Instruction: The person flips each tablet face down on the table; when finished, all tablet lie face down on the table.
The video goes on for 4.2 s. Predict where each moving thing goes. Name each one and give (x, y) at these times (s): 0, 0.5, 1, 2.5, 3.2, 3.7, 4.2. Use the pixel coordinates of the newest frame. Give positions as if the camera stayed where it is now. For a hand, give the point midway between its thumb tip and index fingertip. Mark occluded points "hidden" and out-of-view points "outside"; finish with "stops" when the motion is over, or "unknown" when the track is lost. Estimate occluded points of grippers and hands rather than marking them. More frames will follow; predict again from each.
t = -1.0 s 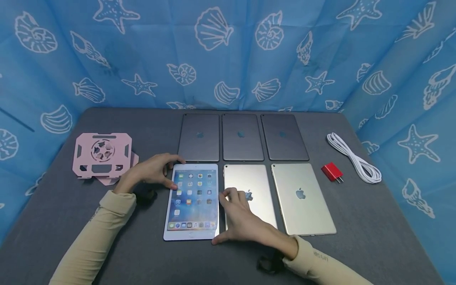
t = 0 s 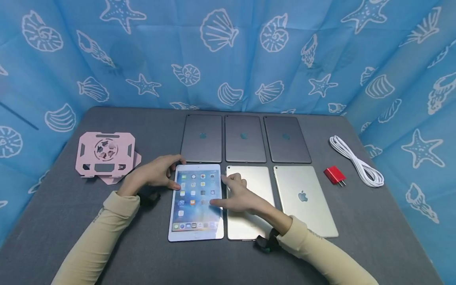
white-front tablet with gold back: (197, 201) (196, 200) (195, 199) (197, 197) (198, 196) (189, 197) (180, 198)
left hand: (189, 177) (187, 176) (186, 175) (199, 175) (203, 168) (193, 160) (179, 164)
right hand: (220, 188) (219, 179) (221, 174) (216, 166) (207, 165) (201, 179) (198, 185)

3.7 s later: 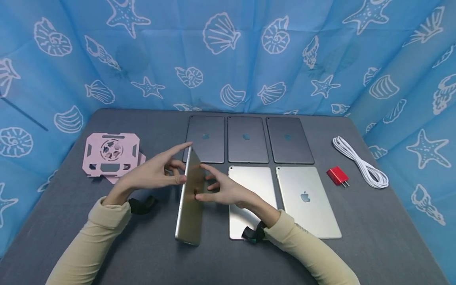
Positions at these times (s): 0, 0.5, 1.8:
left hand: (195, 160) (181, 164) (185, 179)
right hand: (203, 179) (200, 185) (213, 190)

